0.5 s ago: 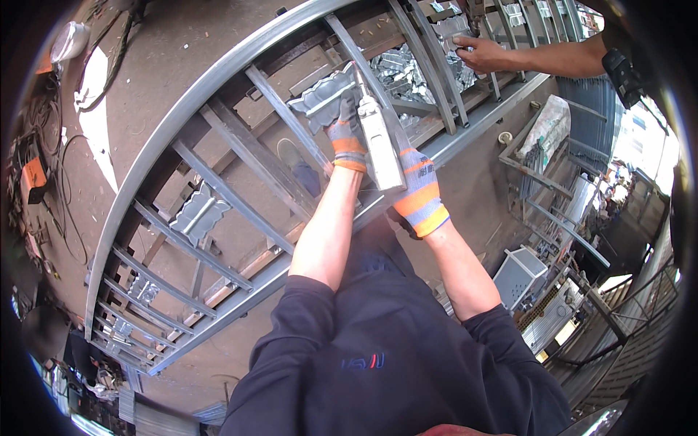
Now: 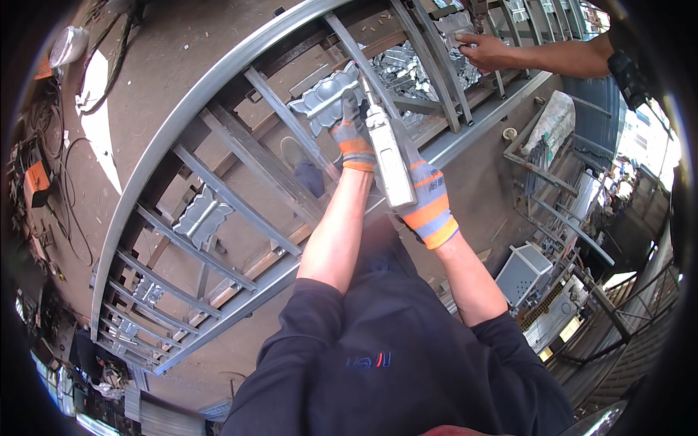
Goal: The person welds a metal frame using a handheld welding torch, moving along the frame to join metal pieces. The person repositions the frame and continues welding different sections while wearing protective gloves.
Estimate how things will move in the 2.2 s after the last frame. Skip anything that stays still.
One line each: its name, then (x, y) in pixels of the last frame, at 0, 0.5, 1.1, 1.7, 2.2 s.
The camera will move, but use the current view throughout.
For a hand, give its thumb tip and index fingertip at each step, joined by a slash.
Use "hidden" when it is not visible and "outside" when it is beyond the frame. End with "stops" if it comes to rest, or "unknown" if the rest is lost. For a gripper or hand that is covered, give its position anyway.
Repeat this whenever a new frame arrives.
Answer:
silver handheld welding torch: (388, 156) (376, 153) stops
right hand: (381, 184)/(389, 174) (375, 176)/(379, 162) (375, 177)/(382, 167) (374, 173)/(374, 161) (375, 172)/(376, 158)

